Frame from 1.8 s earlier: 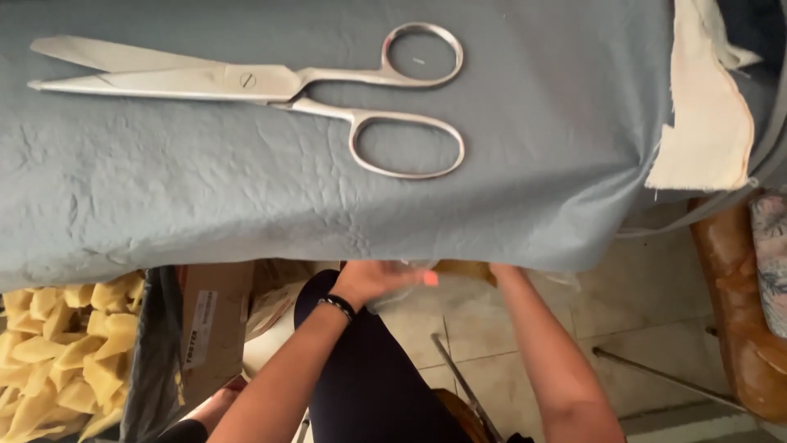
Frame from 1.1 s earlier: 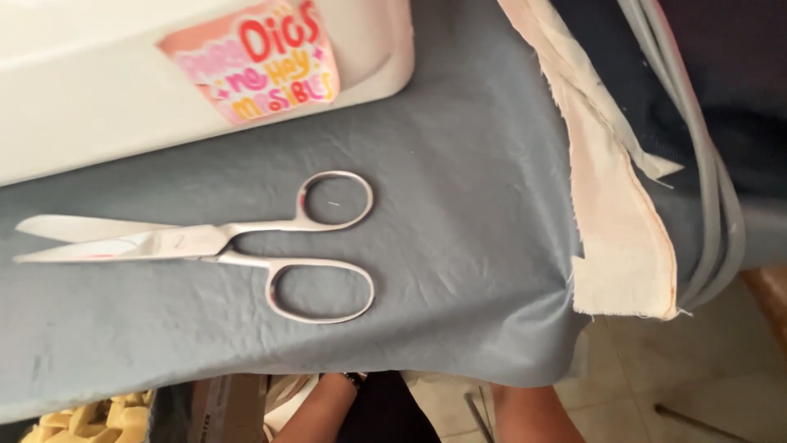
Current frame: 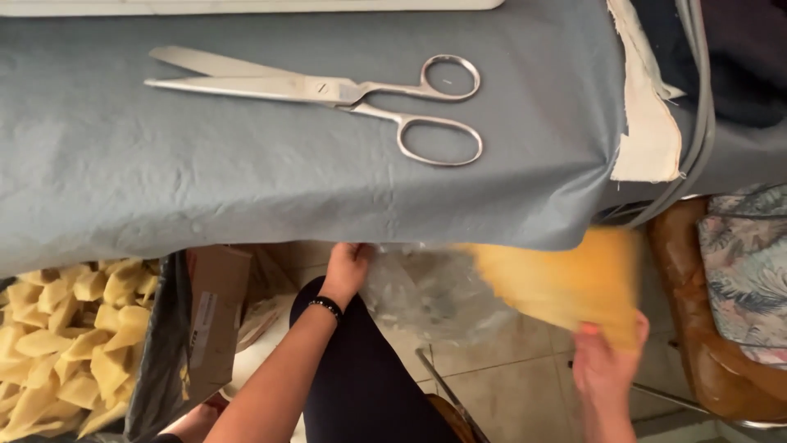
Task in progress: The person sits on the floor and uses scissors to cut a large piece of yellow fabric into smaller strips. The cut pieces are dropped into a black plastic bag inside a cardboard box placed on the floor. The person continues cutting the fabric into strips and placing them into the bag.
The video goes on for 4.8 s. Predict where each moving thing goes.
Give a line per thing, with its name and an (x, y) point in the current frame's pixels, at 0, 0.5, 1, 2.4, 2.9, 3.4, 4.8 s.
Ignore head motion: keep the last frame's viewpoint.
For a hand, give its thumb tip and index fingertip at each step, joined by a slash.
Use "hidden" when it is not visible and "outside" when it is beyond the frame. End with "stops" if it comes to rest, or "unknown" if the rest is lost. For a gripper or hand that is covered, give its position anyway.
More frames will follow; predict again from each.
yellow foam block: (566, 283) (397, 285) (419, 271) outside outside outside outside
metal scissors: (326, 90) (326, 90) (326, 90) (326, 90) (326, 90) (326, 90) outside
clear plastic bag: (433, 293) (464, 300) (408, 313) hidden hidden hidden hidden
left hand: (364, 246)/(378, 249) (365, 257)/(374, 260) (360, 258)/(367, 257) outside outside outside unknown
right hand: (564, 328)/(599, 312) (426, 315)/(430, 314) (440, 277)/(411, 289) unknown

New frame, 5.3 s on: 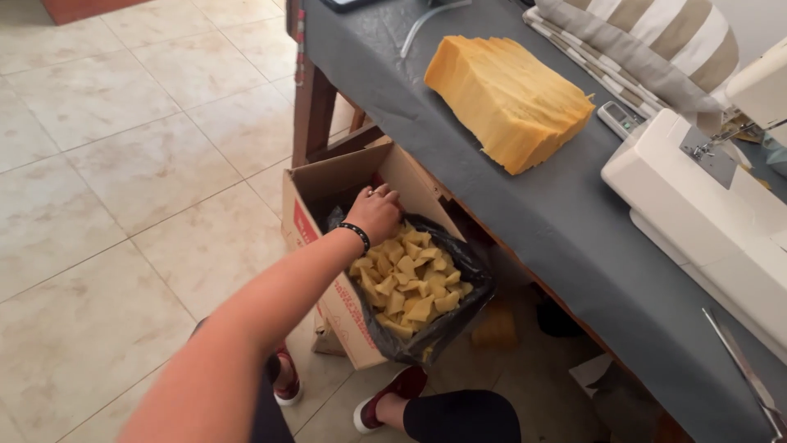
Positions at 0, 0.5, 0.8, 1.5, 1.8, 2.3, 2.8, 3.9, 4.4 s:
metal scissors: (661, 365) (555, 396) (452, 278) (426, 256) (442, 227) (475, 287) (445, 325) (470, 357) (455, 355)
black plastic bag of foam pieces: (412, 285) (409, 277) (401, 277) (402, 276) (402, 273) (415, 271) (399, 285) (420, 286) (414, 286)
left hand: (394, 220)/(395, 223) (385, 199)/(421, 186) (365, 198)/(394, 195) (343, 251)/(375, 213) (344, 244)/(368, 201) (404, 269)/(393, 262) (372, 322)/(417, 292) (363, 319)/(362, 300) (336, 282)/(321, 287)

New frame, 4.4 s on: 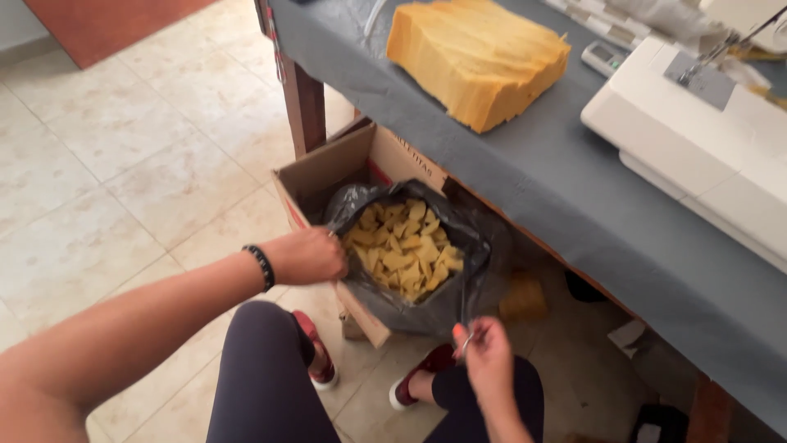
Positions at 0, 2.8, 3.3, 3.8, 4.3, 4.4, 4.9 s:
yellow foam block: (477, 62) (349, 251) (345, 335) (340, 321) (332, 333) (332, 331) (327, 337)
metal scissors: (464, 320) hidden (439, 311) (435, 307) (443, 323) (430, 317) (444, 295)
black plastic bag of foam pieces: (409, 256) (415, 241) stops
left hand: (338, 263)/(324, 269) (293, 276)/(280, 204) (295, 296)/(306, 280) (290, 281)/(302, 279) (280, 293)/(295, 282) (279, 295)/(292, 272) (281, 299)/(286, 268)

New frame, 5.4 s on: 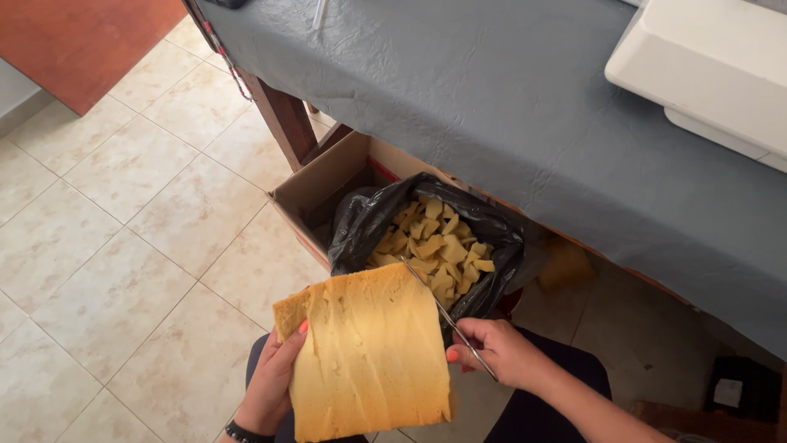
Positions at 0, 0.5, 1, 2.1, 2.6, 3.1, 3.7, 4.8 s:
yellow foam block: (366, 353) (370, 348) (373, 317) (361, 353) stops
metal scissors: (450, 320) (455, 314) (503, 319) (477, 291) (455, 309) (459, 314) (455, 326) (451, 314)
left hand: (306, 327)/(311, 300) (312, 328)/(328, 317) (313, 311)/(327, 295) (302, 316)/(313, 305) (298, 321)/(310, 307) (300, 319)/(312, 311) (295, 327)/(308, 313) (308, 321)/(312, 291)
right hand: (444, 354)/(470, 356) (459, 351)/(461, 356) (497, 339)/(506, 335) (468, 328)/(501, 324) (450, 343)/(491, 337) (452, 345)/(480, 358) (448, 363)/(477, 351) (453, 346)/(465, 351)

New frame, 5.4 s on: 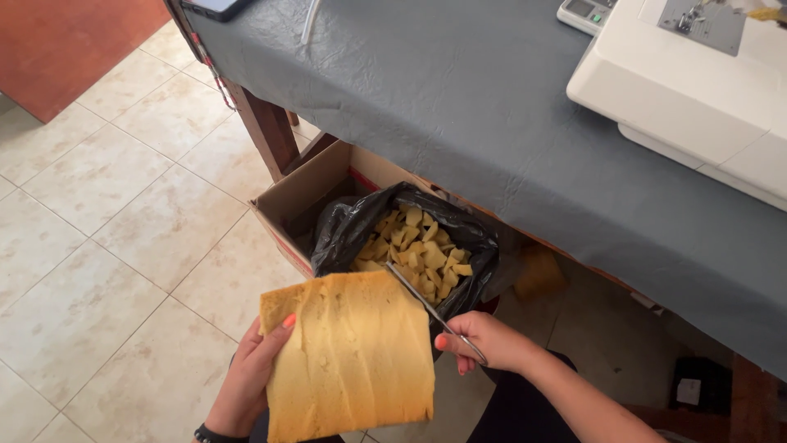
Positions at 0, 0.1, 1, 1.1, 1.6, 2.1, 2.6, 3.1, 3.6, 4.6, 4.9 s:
yellow foam block: (350, 356) (345, 349) (300, 306) (327, 302) (382, 315) (380, 375) (340, 364) (315, 355) (338, 384) (350, 369) (340, 367)
metal scissors: (434, 314) (446, 307) (486, 303) (491, 302) (516, 300) (482, 274) (469, 322) (460, 308) (470, 321) (452, 332) (445, 331)
left hand: (290, 321)/(301, 309) (281, 320)/(288, 308) (393, 389)/(389, 381) (404, 367)/(396, 379) (260, 367)/(211, 306) outside/(287, 335) (289, 393)/(270, 319) (274, 387)/(254, 315) (291, 412)/(274, 324) (294, 413)/(266, 338) (291, 406)/(264, 332)

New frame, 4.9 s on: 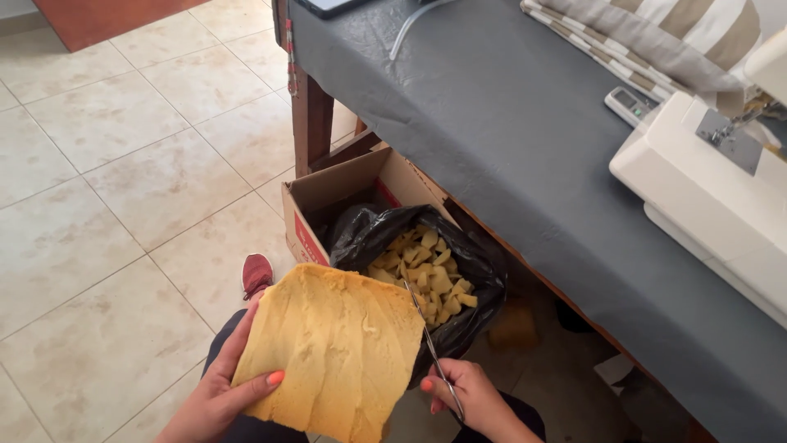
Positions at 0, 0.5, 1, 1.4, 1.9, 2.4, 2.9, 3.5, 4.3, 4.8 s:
left hand: (279, 376)/(266, 300) (278, 371)/(268, 295) (273, 373)/(254, 298) (281, 375)/(254, 301) (277, 366)/(257, 291) (277, 373)/(273, 301) (276, 360)/(272, 294) (265, 375)/(255, 296) (267, 371)/(256, 295) (272, 378)/(269, 303)
right hand: (419, 376)/(432, 392) (419, 384)/(436, 409) (419, 384)/(450, 386) (406, 365)/(443, 374) (421, 364)/(438, 384) (429, 393)/(463, 369) (429, 364)/(456, 377) (438, 390)/(439, 389) (433, 371)/(447, 385) (419, 400)/(453, 385)

